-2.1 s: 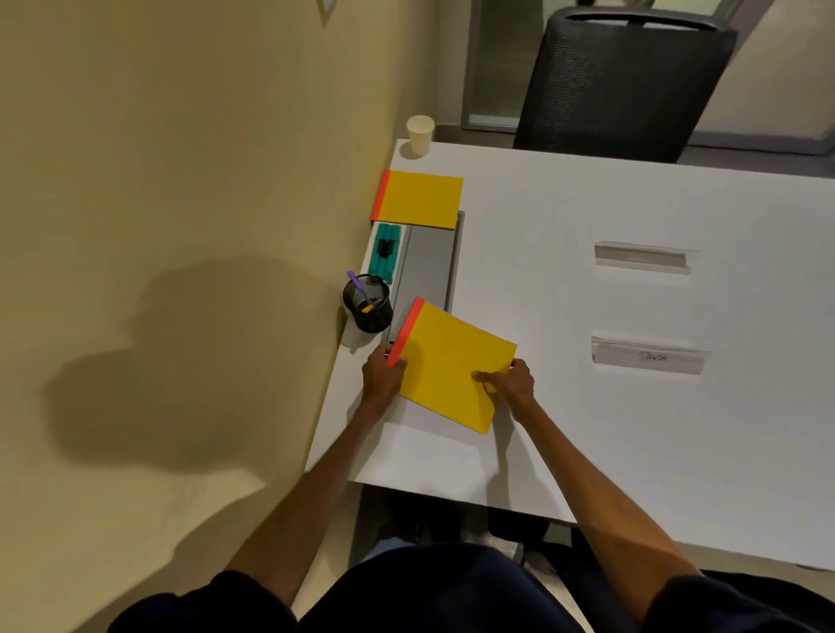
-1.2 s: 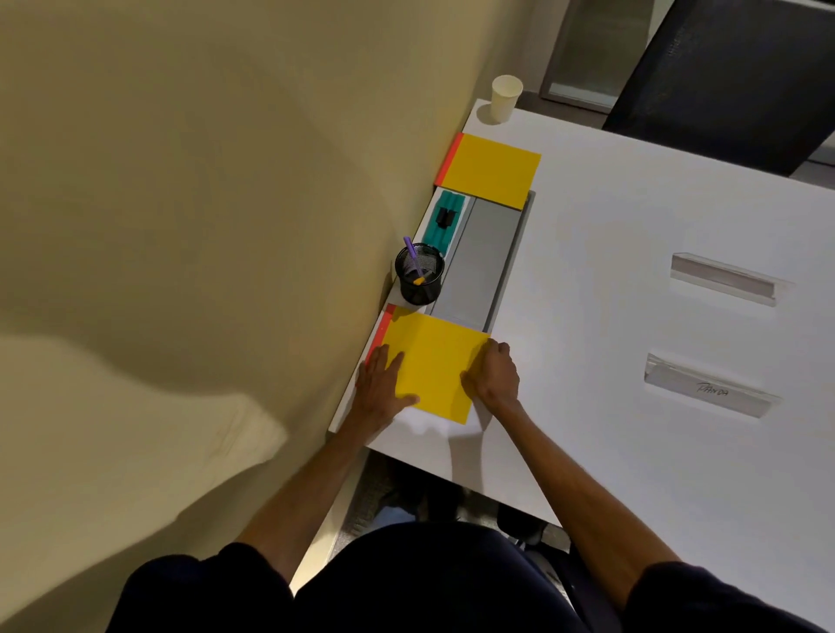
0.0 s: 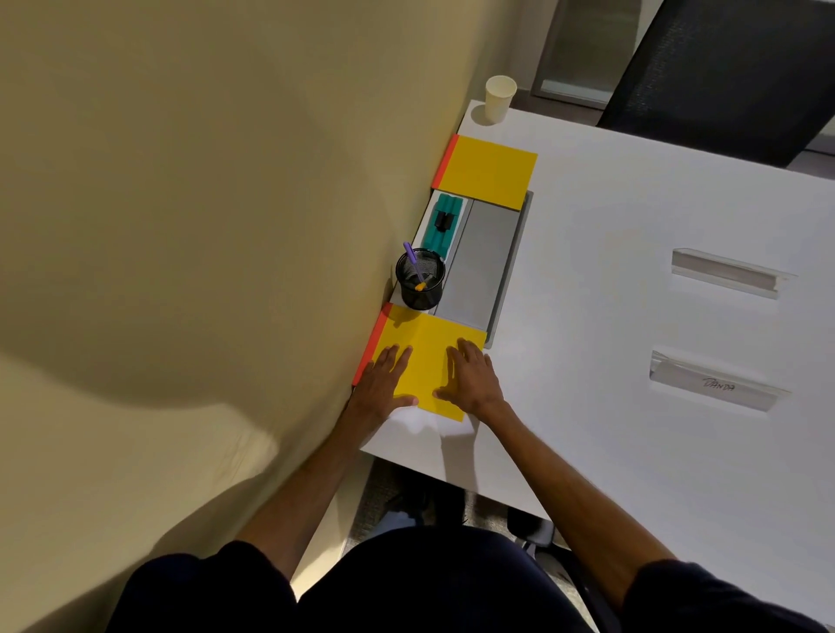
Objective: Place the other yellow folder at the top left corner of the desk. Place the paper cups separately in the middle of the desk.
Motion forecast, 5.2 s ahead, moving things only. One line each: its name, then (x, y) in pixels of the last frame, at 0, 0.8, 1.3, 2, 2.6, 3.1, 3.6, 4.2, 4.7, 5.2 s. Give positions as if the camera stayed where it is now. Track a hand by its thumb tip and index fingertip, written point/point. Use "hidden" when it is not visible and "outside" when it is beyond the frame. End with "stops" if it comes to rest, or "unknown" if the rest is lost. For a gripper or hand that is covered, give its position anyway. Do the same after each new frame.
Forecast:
left hand: (417, 398)/(407, 345) (467, 390)/(457, 351) (501, 413)/(499, 373) (710, 575)/(722, 516) outside outside outside outside outside outside
right hand: (435, 391)/(454, 345) (503, 387)/(521, 358) (567, 420)/(591, 402) outside outside outside outside outside outside outside

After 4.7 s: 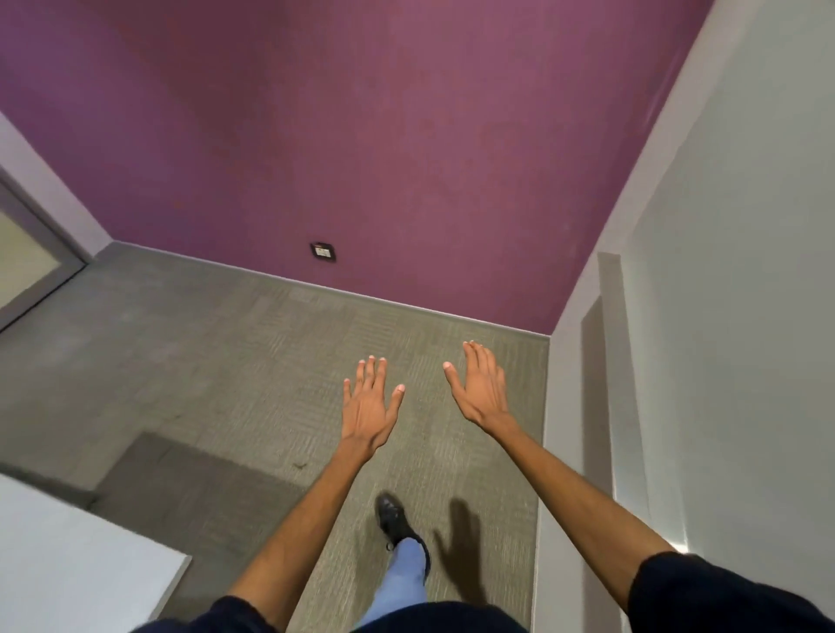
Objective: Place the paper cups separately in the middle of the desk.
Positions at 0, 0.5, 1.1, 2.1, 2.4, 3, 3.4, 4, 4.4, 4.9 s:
left hand: (398, 385)/(377, 357) (325, 288)/(301, 273) (262, 233)/(230, 228) (75, 234)/(43, 240) (33, 242)/outside outside outside outside outside outside
right hand: (451, 364)/(468, 343) (362, 266)/(373, 253) (283, 209)/(284, 197) (89, 210)/(91, 202) (43, 223)/(42, 218) outside outside outside outside outside

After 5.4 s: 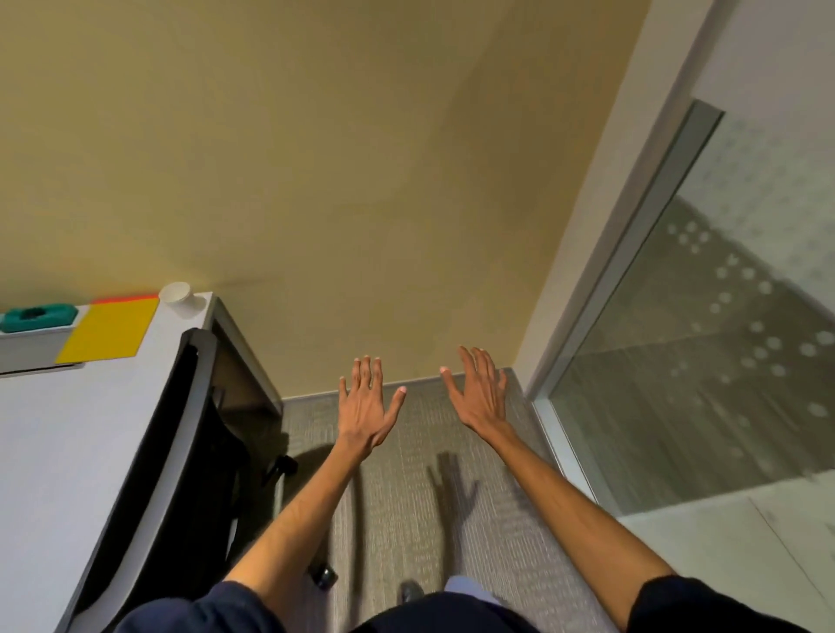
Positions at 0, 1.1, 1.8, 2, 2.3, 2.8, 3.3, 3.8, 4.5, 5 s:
white paper cup: (176, 294) (176, 294) (176, 294) (176, 294) (176, 294) (174, 292) (128, 286) (76, 323) outside outside
white paper cup: (183, 303) (183, 303) (183, 303) (183, 303) (183, 303) (182, 303) (137, 302) (87, 345) outside outside
left hand: (402, 387)/(373, 357) (302, 297)/(264, 295) (207, 281)/(169, 282) (187, 290)/(149, 293) (194, 296)/(149, 302) (187, 297)/(163, 301) (149, 284)/(116, 293) (108, 319)/(59, 335) (21, 408)/outside outside
right hand: (447, 370)/(465, 348) (322, 270)/(326, 260) (220, 257)/(224, 255) (203, 262)/(206, 260) (184, 278)/(179, 267) (192, 290)/(159, 284) (145, 290)/(119, 280) (96, 323)/(65, 321) outside outside

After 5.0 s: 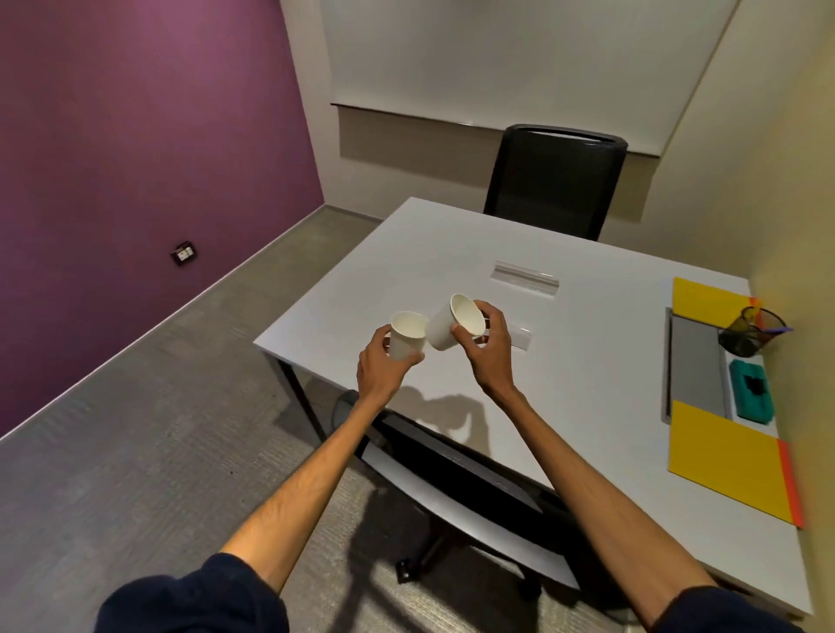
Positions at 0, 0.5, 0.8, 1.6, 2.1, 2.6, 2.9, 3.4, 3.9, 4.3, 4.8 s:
white paper cup: (455, 322) (384, 307) (343, 303) (347, 275) (374, 270) (416, 283) (434, 291) (440, 304) (430, 293) stops
white paper cup: (407, 335) (320, 329) (281, 326) (299, 276) (325, 259) (366, 268) (379, 268) (387, 277) (388, 280) (370, 269) (320, 263)
left hand: (424, 354)/(394, 327) (339, 345)/(305, 326) (298, 340)/(266, 323) (307, 287)/(288, 272) (324, 269)/(318, 254) (360, 277)/(359, 260) (375, 277)/(374, 261) (383, 284)/(382, 270) (381, 288)/(384, 269) (364, 279)/(368, 260) (311, 276)/(318, 256)
right hand: (454, 326)/(472, 305) (383, 307)/(399, 294) (336, 304)/(356, 290) (325, 275)/(354, 263) (348, 263)/(378, 257) (388, 272)/(426, 267) (410, 277)/(447, 277) (419, 292)/(448, 290) (407, 279)/(432, 274) (372, 258)/(387, 258) (312, 254)/(335, 251)

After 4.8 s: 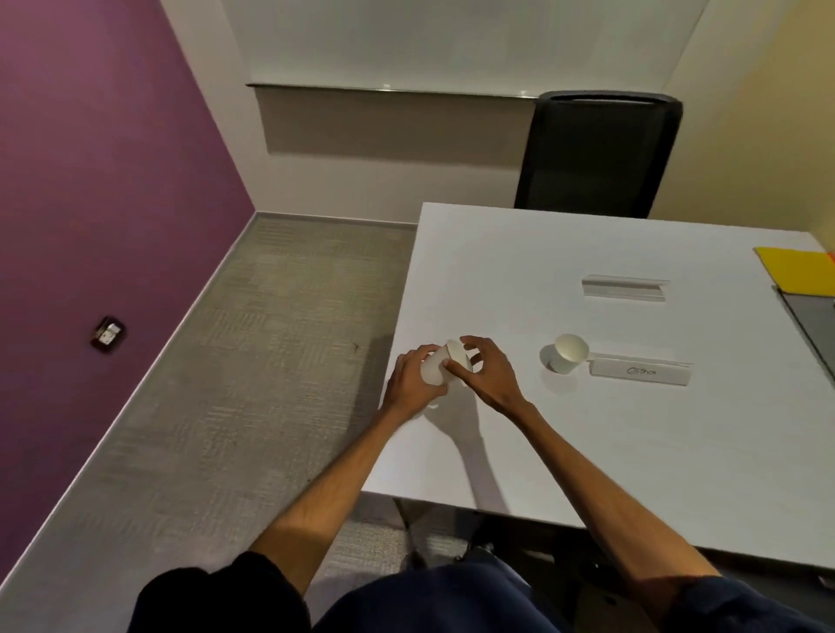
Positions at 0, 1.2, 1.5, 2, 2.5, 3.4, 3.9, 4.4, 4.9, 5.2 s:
white paper cup: (445, 363) (267, 380) (198, 352) (192, 304) (229, 198) (303, 120) (361, 120) (429, 111) (484, 132) (500, 145)
left hand: (448, 390)/(438, 352) (278, 403)/(250, 375) (206, 375)/(181, 348) (195, 322)/(175, 304) (230, 214)/(221, 199) (298, 133)/(299, 121) (354, 129)/(360, 119) (419, 119)/(429, 111) (469, 138)/(485, 135) (486, 146)/(502, 150)
right hand: (447, 361)/(462, 341) (265, 379)/(274, 354) (190, 351)/(205, 328) (182, 307)/(200, 287) (224, 196)/(240, 188) (298, 120)/(315, 116) (356, 118)/(373, 117) (424, 108)/(442, 111) (482, 128)/(498, 136) (499, 143)/(514, 151)

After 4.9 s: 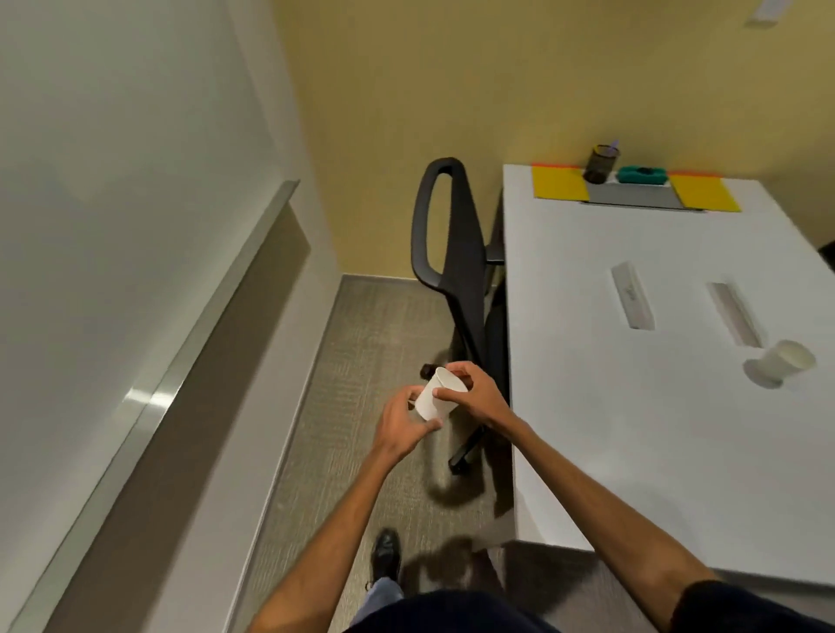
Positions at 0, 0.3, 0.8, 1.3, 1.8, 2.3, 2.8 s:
white paper cup: (440, 394) (482, 372) (573, 375) (637, 339) (678, 323) (682, 326) (674, 329)
left hand: (442, 425)/(425, 395) (472, 397)/(470, 371) (558, 394)/(565, 369) (616, 347)/(620, 333) (635, 322)/(632, 304) (634, 327)/(631, 302) (635, 332)/(629, 310)
right hand: (437, 396)/(447, 371) (474, 372)/(493, 353) (560, 377)/(596, 363) (621, 339)/(658, 329) (658, 320)/(701, 318) (662, 327)/(704, 315) (651, 323)/(703, 318)

